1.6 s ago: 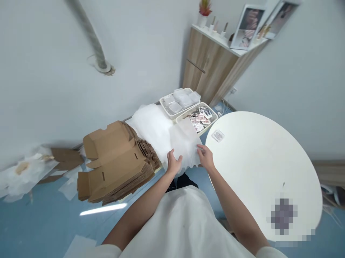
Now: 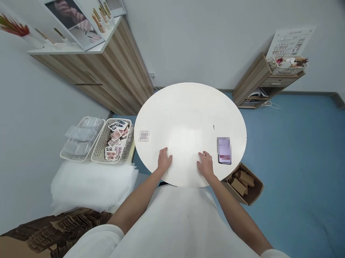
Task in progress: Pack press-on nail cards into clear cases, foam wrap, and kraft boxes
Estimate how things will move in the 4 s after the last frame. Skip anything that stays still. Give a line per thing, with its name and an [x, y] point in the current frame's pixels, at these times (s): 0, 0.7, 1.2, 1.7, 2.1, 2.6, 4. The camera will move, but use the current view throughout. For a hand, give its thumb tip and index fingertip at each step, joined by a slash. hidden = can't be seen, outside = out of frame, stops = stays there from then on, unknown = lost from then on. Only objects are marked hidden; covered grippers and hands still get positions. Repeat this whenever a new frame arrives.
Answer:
clear case with press-on nails: [144, 135] [144, 135] [144, 135] [144, 135] [146, 137] [170, 150] [186, 160]
left hand: [171, 157]/[169, 149] [174, 162]/[176, 154] [170, 162]/[172, 153] [143, 145]/[137, 138] [142, 145]/[141, 138] [162, 156]/[164, 150] [176, 169]/[179, 166]
right hand: [200, 163]/[199, 155] [195, 163]/[194, 157] [193, 164]/[195, 155] [154, 151]/[157, 141] [144, 147]/[149, 138] [173, 160]/[175, 152] [190, 173]/[189, 173]

